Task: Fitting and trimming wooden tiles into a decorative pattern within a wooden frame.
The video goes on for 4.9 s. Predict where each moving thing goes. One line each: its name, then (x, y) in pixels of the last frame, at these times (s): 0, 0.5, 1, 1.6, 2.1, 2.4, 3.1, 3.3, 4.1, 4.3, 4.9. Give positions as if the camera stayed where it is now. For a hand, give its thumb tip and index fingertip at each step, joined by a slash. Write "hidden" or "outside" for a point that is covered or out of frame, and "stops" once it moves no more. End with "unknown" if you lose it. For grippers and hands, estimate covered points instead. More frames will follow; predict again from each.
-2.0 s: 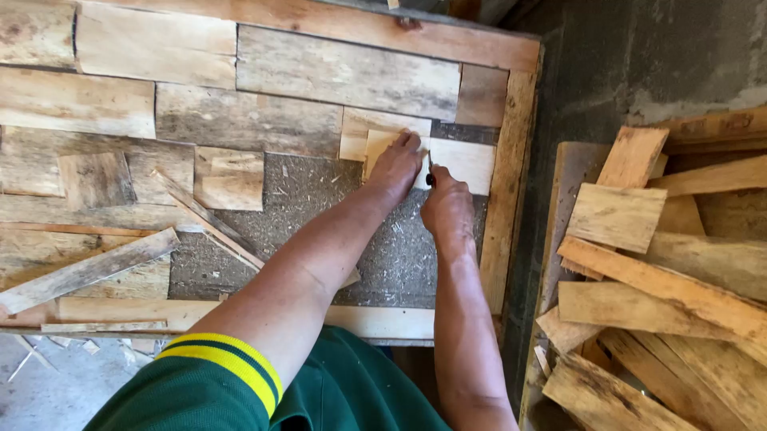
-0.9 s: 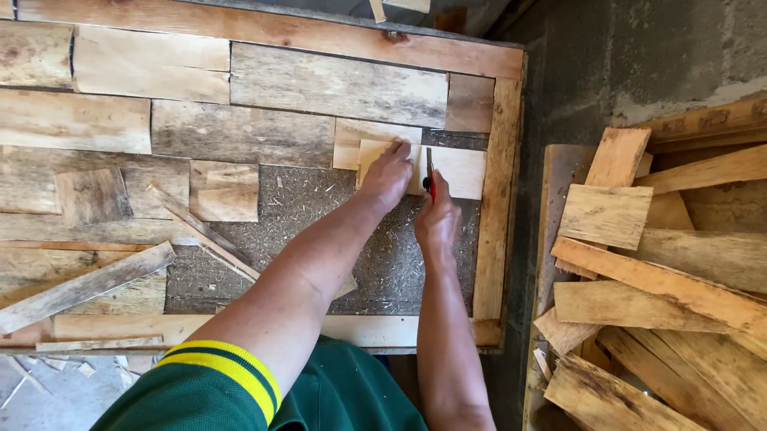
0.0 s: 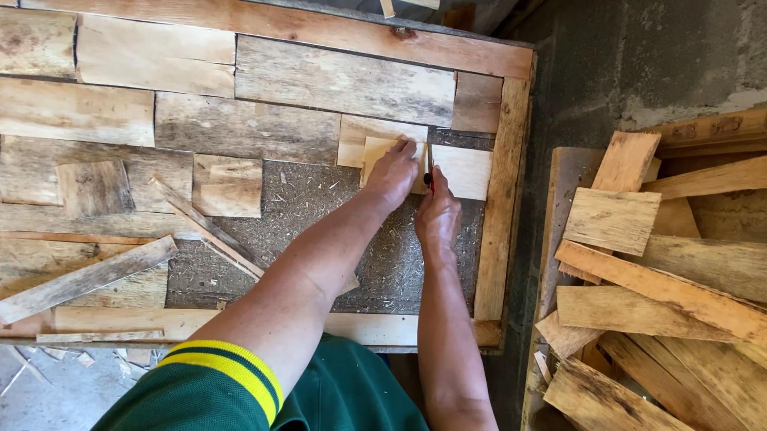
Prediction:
red utility knife: (430, 177) (429, 168) (428, 193) (405, 284) (413, 281) stops
pale rectangular wood tile: (461, 172) (461, 172) (461, 172) (461, 172) (461, 172) (455, 166) (459, 149) (457, 148) stops
cream square wood tile: (392, 164) (390, 162) (390, 164) (387, 162) (384, 223) stops
left hand: (405, 177)/(405, 177) (403, 175)/(407, 174) (405, 175)/(411, 173) (393, 174)/(399, 172) (388, 248)/(410, 193) (404, 171)/(417, 146) (408, 167)/(425, 144) (400, 168)/(422, 145) (408, 164)/(421, 143) stops
right hand: (434, 190)/(437, 168) (433, 180)/(435, 161) (432, 207)/(434, 185) (412, 296)/(418, 285) (470, 226)/(478, 215) (450, 194)/(480, 168) (453, 177)/(477, 147) (459, 179)/(486, 147) (491, 108)/(513, 84) (484, 94)/(516, 65) (480, 92)/(511, 62)

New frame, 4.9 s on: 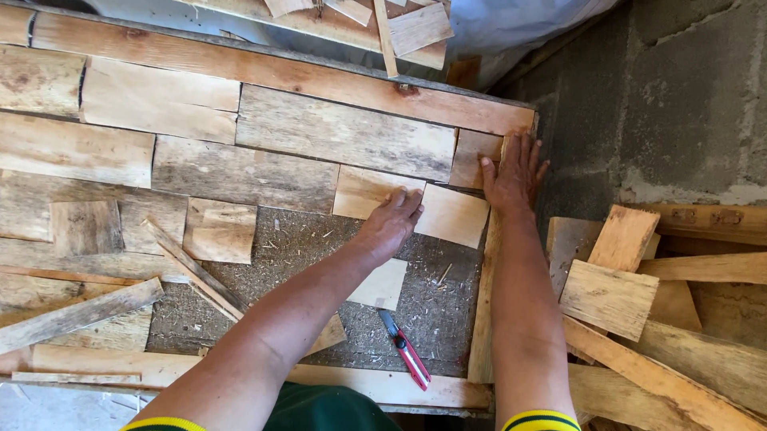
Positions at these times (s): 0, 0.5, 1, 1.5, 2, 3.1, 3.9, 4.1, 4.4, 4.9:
left hand: (404, 226)/(419, 204) (402, 228)/(420, 204) (405, 220)/(423, 201) (404, 223)/(423, 203) (401, 225)/(424, 206) (398, 221)/(427, 203) (392, 211)/(431, 195) (398, 226)/(416, 185) (341, 290)/(349, 254) (281, 390)/(288, 352)
right hand: (485, 158)/(518, 129) (495, 154)/(526, 132) (481, 282)/(504, 270) (475, 287)/(494, 276) (470, 248)/(485, 238) (472, 238)/(479, 231) (477, 344)/(488, 327) (474, 389)/(488, 372) (465, 392)/(477, 375) (451, 393)/(461, 371)

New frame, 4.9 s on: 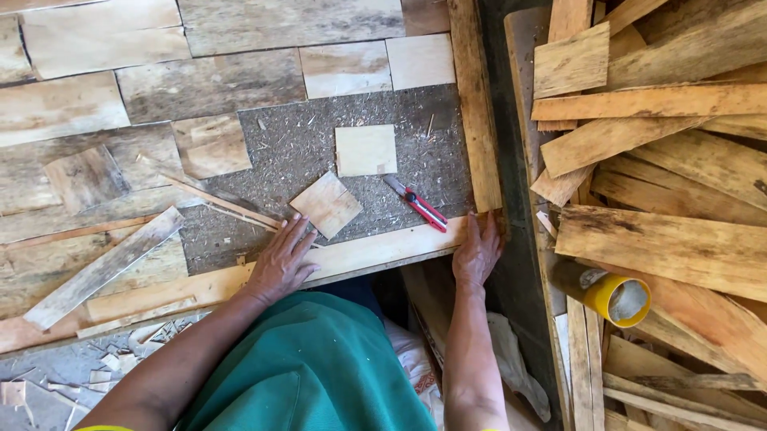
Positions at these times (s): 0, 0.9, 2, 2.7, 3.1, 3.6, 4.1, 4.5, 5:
red utility knife: (416, 202) (416, 194) (407, 157) (412, 153) (425, 146) (399, 138) (357, 122) (351, 128) (454, 172)
cream square wood tile: (366, 151) (366, 151) (375, 142) (383, 138) (391, 129) (352, 123) (311, 123) (306, 126) (408, 144)
left hand: (318, 267)/(314, 230) (254, 227)/(255, 198) (278, 222)/(274, 207) (322, 182)/(318, 154) (274, 249)/(270, 240) (252, 219)/(239, 201) (257, 178)/(252, 155) (252, 184)/(256, 154) (276, 189)/(273, 172)
right hand: (468, 236)/(471, 212) (417, 210)/(429, 193) (377, 167)/(425, 147) (380, 164)/(425, 146) (403, 154)/(429, 140) (380, 140)/(385, 135) (340, 133)/(346, 128) (337, 136)/(342, 132) (433, 170)/(438, 167)

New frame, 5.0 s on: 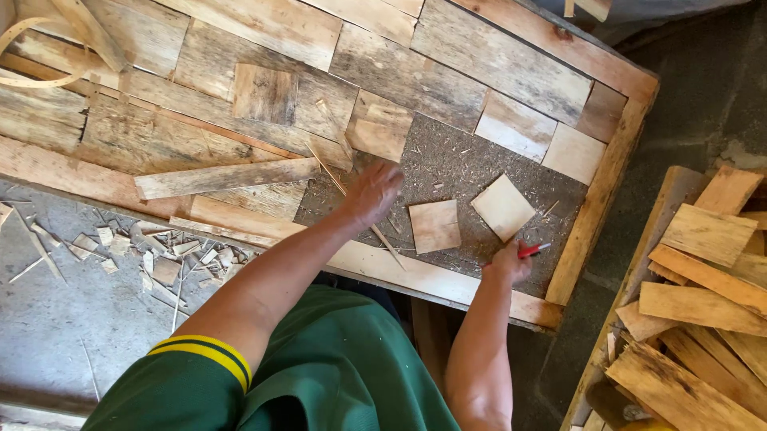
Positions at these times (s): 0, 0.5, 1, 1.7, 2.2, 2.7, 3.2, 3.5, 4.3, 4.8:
red utility knife: (530, 250) (474, 236) (385, 208) (385, 203) (365, 170) (397, 212) (396, 219) (400, 231) stops
narrow weathered wood slat: (226, 177) (226, 177) (232, 184) (253, 181) (253, 180) (247, 175) stops
thin wood offcut sticks: (345, 184) (345, 184) (344, 180) (340, 163) (334, 140) (313, 133) stops
long wide wood veneer plank: (683, 395) (683, 395) (683, 395) (683, 395) (683, 395) (683, 395) (683, 395) (683, 395) (683, 395) outside
left hand: (393, 189)/(399, 174) (412, 228)/(413, 208) (270, 193)/(268, 163) (275, 204)/(289, 188) (271, 207)/(283, 193) (270, 225)/(267, 222) (360, 252)/(352, 248) (393, 260)/(387, 253) (402, 272)/(412, 250) (399, 275)/(408, 254)
right hand: (512, 239)/(516, 239) (464, 237)/(469, 239) (369, 225)/(385, 193) (379, 220)/(386, 203) (336, 184)/(352, 177) (388, 226)/(396, 212) (417, 254)/(429, 240) (468, 310)/(482, 301) outside outside

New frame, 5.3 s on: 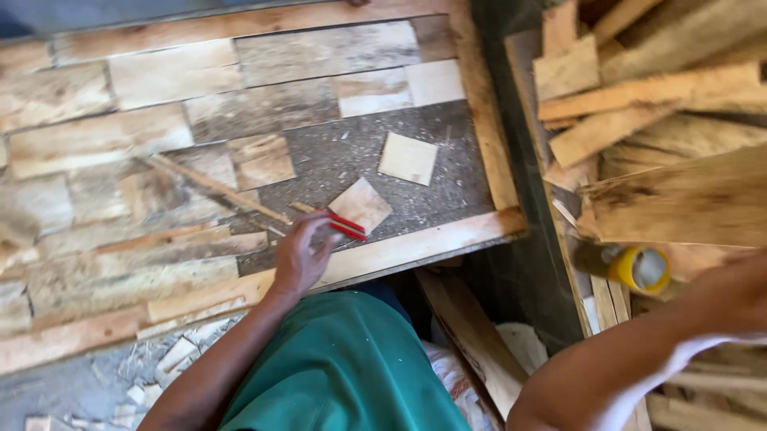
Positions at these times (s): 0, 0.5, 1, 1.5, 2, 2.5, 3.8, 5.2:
cream square wood tile: (407, 158) (407, 158) (407, 158) (386, 189) (405, 180) stops
long wide wood veneer plank: (689, 201) (370, 176) (327, 148) (352, 142) (386, 144) (361, 140) (350, 142) (342, 137)
left hand: (335, 235)/(322, 216) (278, 206)/(279, 211) (233, 178)/(233, 173) (261, 163)/(249, 147) (272, 158)/(266, 148) (270, 181)/(268, 167) (264, 183)/(270, 160) (263, 182)/(268, 159)
right hand: (671, 203)/(670, 202) (342, 230)/(329, 219) (392, 191)/(393, 143) (381, 197)/(392, 164) (391, 157)/(389, 162) (370, 151)/(367, 155) (370, 154)/(367, 160) (365, 151)/(363, 157)

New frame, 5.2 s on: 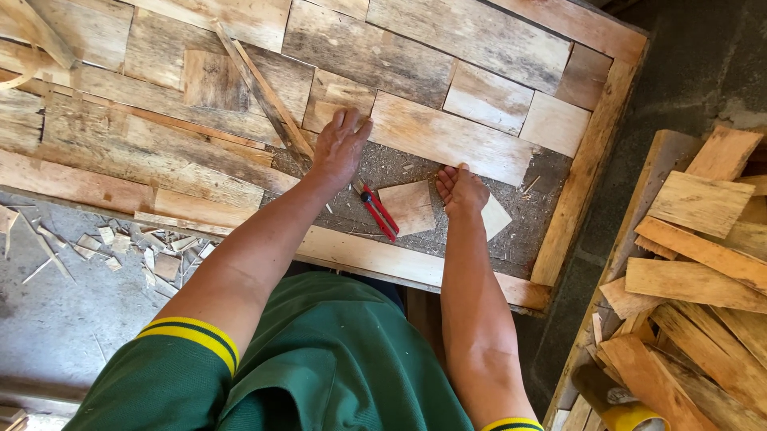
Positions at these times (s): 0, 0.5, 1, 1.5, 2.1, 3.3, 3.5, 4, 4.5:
red utility knife: (376, 210) (376, 210) (368, 200) (420, 239) (470, 223) (471, 149) (475, 149) (476, 149) (477, 157)
left hand: (349, 141)/(368, 120) (344, 135)/(365, 107) (283, 150)/(281, 131) (393, 167)/(406, 149) (444, 161)/(467, 147) (449, 162)/(454, 165) (451, 155)/(454, 156) (444, 152)/(454, 145) (450, 150)/(459, 142)
right hand: (464, 164)/(457, 168) (444, 176)/(447, 179) (367, 214)/(380, 200) (413, 240)/(425, 239) (462, 231)/(479, 220) (465, 170)/(485, 141) (468, 166)/(486, 139) (480, 171)/(486, 143) (479, 179)/(485, 151)

